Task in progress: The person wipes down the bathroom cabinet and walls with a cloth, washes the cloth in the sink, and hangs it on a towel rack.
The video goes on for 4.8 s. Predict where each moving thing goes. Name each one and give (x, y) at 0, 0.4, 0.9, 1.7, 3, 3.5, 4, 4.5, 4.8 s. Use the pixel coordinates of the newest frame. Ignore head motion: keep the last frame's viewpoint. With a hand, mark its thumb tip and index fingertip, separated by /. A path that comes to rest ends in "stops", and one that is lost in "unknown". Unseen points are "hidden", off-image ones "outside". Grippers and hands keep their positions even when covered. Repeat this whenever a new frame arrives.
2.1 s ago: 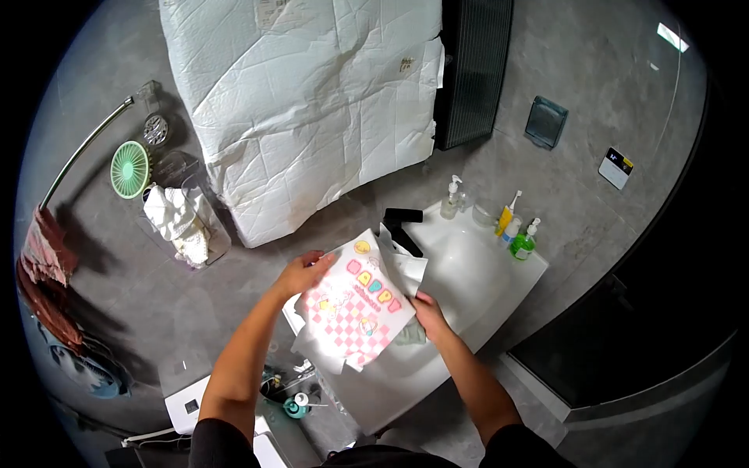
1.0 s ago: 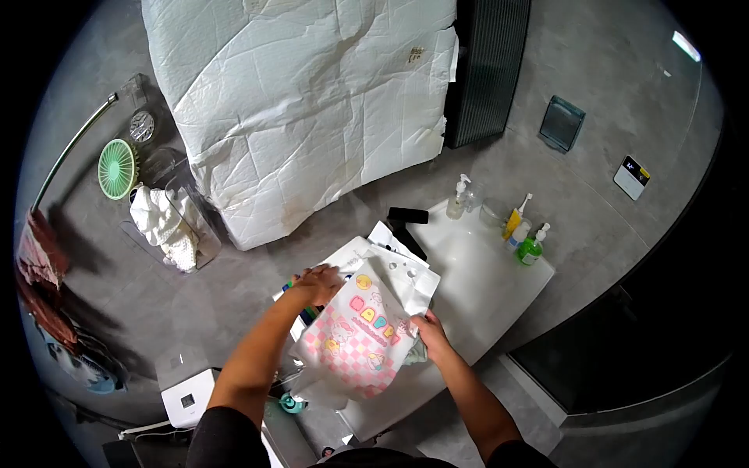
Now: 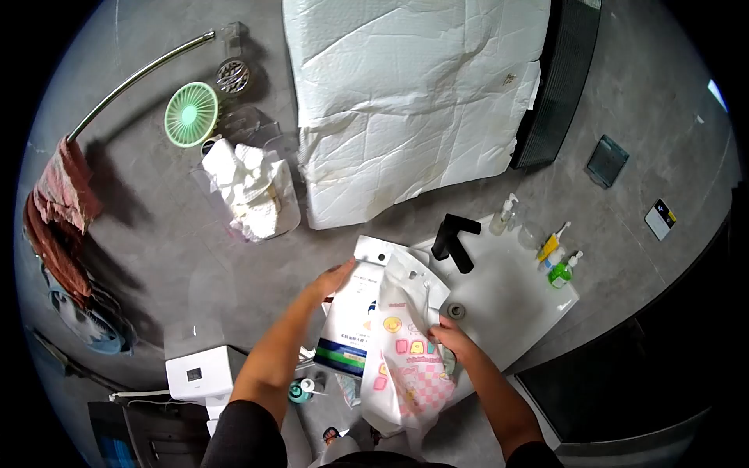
pink and white printed tissue bag: (405, 349) (394, 363) (346, 364) (296, 323) (282, 312) (271, 303) (273, 302) (252, 301) (252, 301)
white tissue pack with blue and green stripes: (355, 312) (328, 332) (278, 317) (248, 247) (242, 294) stops
light green cleaning cloth: (447, 357) (437, 370) (387, 377) (328, 343) (325, 341) (311, 323) (312, 318) (263, 340) (153, 310)
left hand: (353, 259)/(349, 273) (310, 285)/(311, 278) (241, 278)/(247, 276) (221, 230)/(218, 232) (230, 268)/(205, 241) (229, 239)/(219, 233) (228, 237)/(218, 231) (220, 331)/(199, 307) (182, 367)/(162, 351)
right hand: (428, 330)/(421, 322) (411, 341)/(401, 324) (361, 343)/(352, 325) (311, 306)/(307, 290) (313, 301)/(309, 285) (290, 279)/(289, 272) (289, 278)/(297, 274) (255, 341)/(257, 331) (159, 320)/(152, 310)

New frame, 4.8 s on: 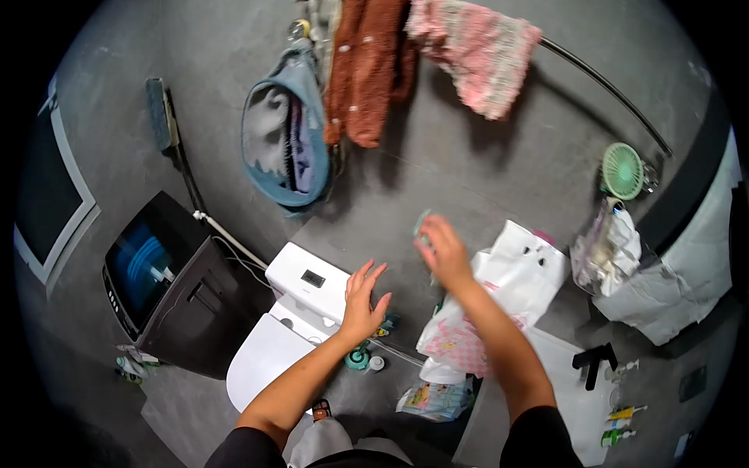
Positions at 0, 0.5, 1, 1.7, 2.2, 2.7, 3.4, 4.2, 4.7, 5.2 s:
light green cleaning cloth: (424, 232) (363, 247) (324, 244) (254, 185) (228, 70) (236, 29) (213, 34) (193, 44) (186, 96) (180, 109)
left hand: (387, 296)/(384, 267) (316, 298)/(311, 277) (282, 299)/(276, 281) (210, 223)/(211, 208) (181, 170)/(184, 155) (185, 132)/(188, 117) (186, 95)/(188, 82) (185, 143)/(185, 132) (186, 165)/(185, 155) (183, 173)/(180, 164)
right hand: (419, 244)/(424, 231) (356, 259)/(342, 248) (325, 252)/(311, 242) (257, 194)/(250, 181) (236, 82)/(228, 61) (242, 38)/(235, 21) (214, 49)/(216, 29) (197, 51)/(192, 37) (193, 101)/(187, 90) (186, 115)/(180, 105)

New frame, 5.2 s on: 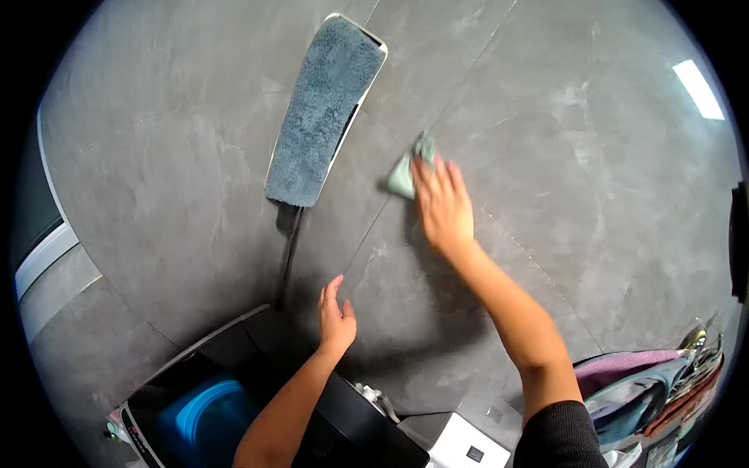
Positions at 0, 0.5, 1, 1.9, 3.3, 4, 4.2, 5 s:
light green cleaning cloth: (410, 171) (375, 255) (448, 320) (691, 228) hidden hidden hidden hidden
left hand: (347, 305)/(341, 278) (354, 315)/(353, 290) (391, 345)/(391, 323) (660, 310)/(681, 276) unknown
right hand: (425, 201)/(418, 162) (390, 279)/(378, 252) (463, 336)/(456, 314) (671, 279)/(688, 233) unknown

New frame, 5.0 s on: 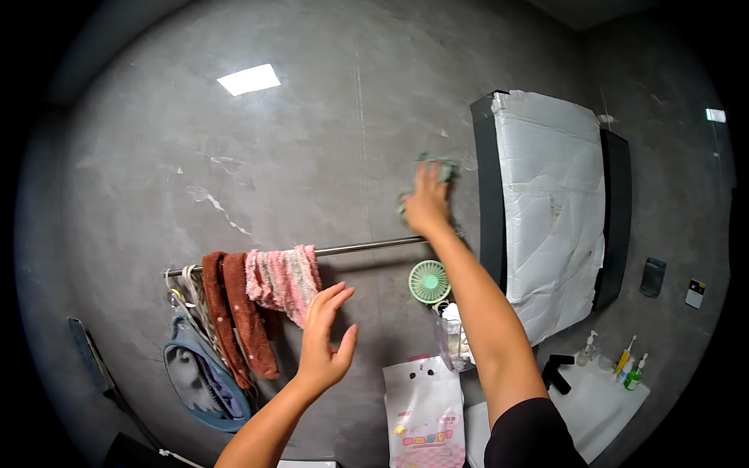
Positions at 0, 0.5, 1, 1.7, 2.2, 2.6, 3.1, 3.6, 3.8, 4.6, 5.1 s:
light green cleaning cloth: (431, 179) (400, 161) (356, 249) outside (569, 443) (567, 418) (562, 411) (557, 417) (553, 420) (561, 424) (557, 430)
black faucet lever: (562, 359) (562, 359) (562, 359) (562, 359) (562, 359) (562, 359) (555, 359) (542, 368) stops
left hand: (352, 330)/(350, 293) (295, 340)/(289, 304) (323, 373)/(314, 343) (510, 466)/(510, 456) (569, 443)/(567, 442) (565, 416)/(565, 414) (564, 409)/(556, 405) (545, 418)/(539, 422) (548, 423)/(533, 427) (553, 419)/(551, 427) (553, 438)/(543, 435)
right hand: (409, 202)/(425, 162) (371, 186)/(384, 149) (368, 255)/(357, 235) (512, 465)/(516, 452) (577, 434)/(574, 427) (587, 386)/(580, 385) (581, 357)/(571, 356) (563, 409)/(563, 401) (560, 417)/(563, 402) (562, 416)/(563, 410) (567, 428)/(566, 422)

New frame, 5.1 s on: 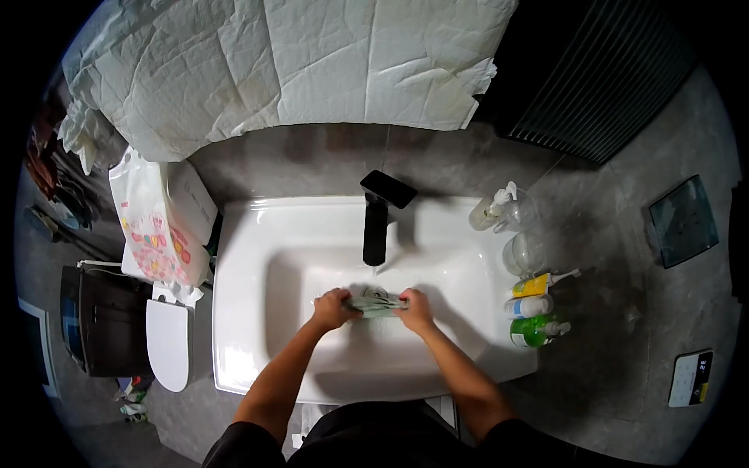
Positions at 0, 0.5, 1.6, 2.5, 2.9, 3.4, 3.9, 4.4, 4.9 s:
light green cleaning cloth: (374, 303) (368, 293) (360, 305) (368, 307) (364, 300) (365, 309) (363, 309) (367, 321) (362, 313)
left hand: (357, 314)/(348, 298) (353, 322)/(351, 293) (364, 297)/(375, 302) (365, 289)/(380, 297) (358, 313)/(348, 288) (359, 293)/(376, 299) (359, 294)/(361, 301) (363, 307)/(371, 315) (349, 294)/(372, 300)
right hand: (392, 311)/(399, 300) (389, 295)/(389, 280) (355, 309)/(361, 307) (353, 315)/(360, 310) (385, 320)/(383, 299) (341, 331)/(351, 324) (366, 308)/(371, 301) (369, 306)/(375, 307) (334, 338)/(345, 330)

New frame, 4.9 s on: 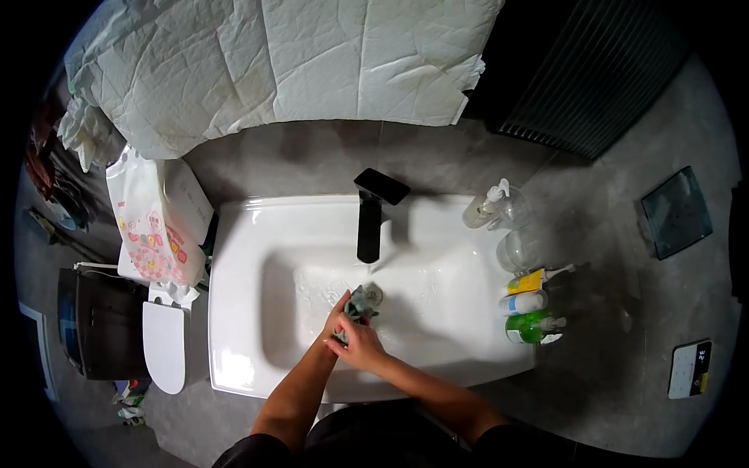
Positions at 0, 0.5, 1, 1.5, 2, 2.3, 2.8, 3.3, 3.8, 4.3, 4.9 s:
light green cleaning cloth: (357, 311) (377, 306) (358, 308) (367, 305) (358, 332) (375, 299) (353, 321) (370, 305) (359, 332) (398, 284) (371, 304)
left hand: (344, 292)/(367, 298) (350, 301)/(344, 302) (354, 288)/(367, 294) (350, 296)/(349, 296) (363, 300)/(375, 304) (340, 298)/(336, 301) (357, 301)/(370, 306) (339, 305)/(323, 297) (360, 299)/(376, 304) (380, 269)/(396, 267) (366, 293)/(373, 289)
right hand: (329, 336)/(340, 327) (411, 288)/(417, 279) (336, 328)/(346, 327) (383, 299)/(391, 290) (354, 316)/(360, 314) (392, 299)/(403, 292) (344, 318)/(348, 314) (392, 300)/(404, 287) (355, 314)/(364, 308) (397, 252)/(408, 199) (381, 321)/(378, 301)

